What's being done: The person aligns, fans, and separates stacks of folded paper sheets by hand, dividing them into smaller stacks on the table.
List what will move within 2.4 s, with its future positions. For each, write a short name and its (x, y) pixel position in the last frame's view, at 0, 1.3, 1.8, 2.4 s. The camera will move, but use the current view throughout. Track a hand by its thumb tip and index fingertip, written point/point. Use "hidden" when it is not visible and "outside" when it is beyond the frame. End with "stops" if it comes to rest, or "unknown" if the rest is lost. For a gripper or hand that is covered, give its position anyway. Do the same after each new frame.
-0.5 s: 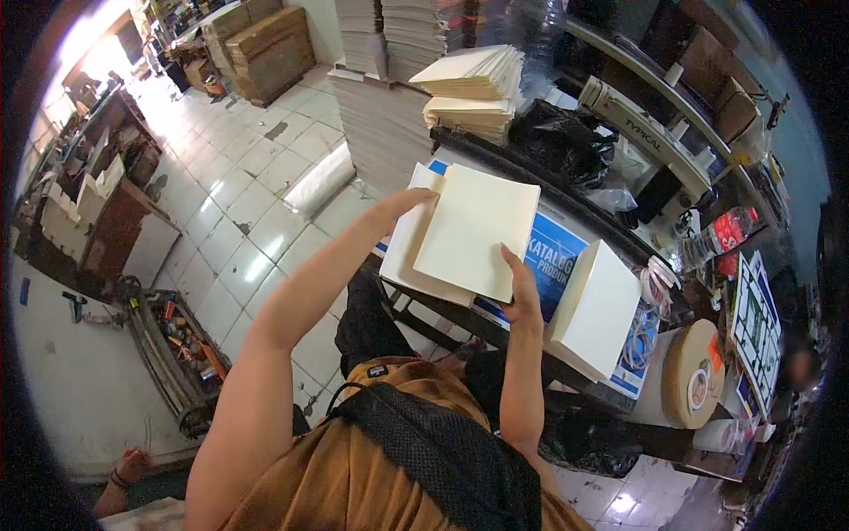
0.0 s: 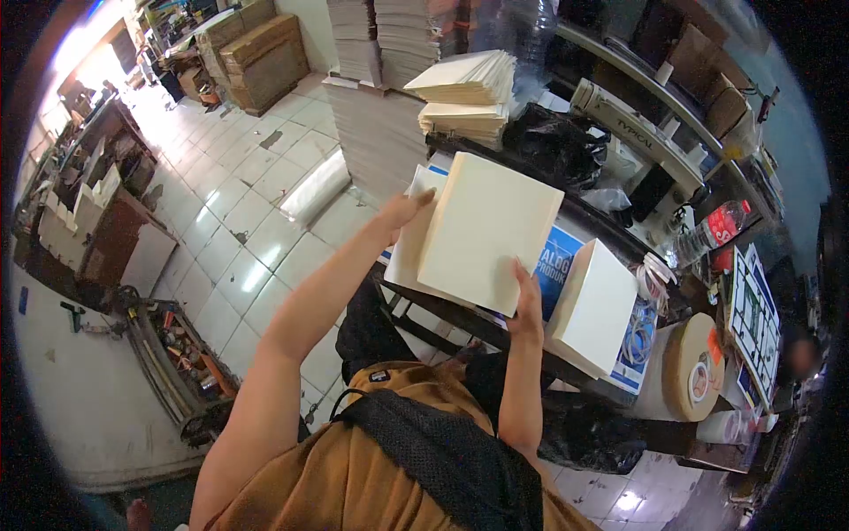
thick stack of cream folded paper sheets: (486, 234) (482, 220) (477, 224) (478, 212)
left hand: (435, 194)/(431, 203) (428, 227)/(420, 173) (429, 246)/(415, 200) (427, 240)/(416, 197)
right hand: (513, 260)/(508, 249) (514, 267)/(517, 253) (523, 298)/(524, 251) (612, 244)/(593, 198)

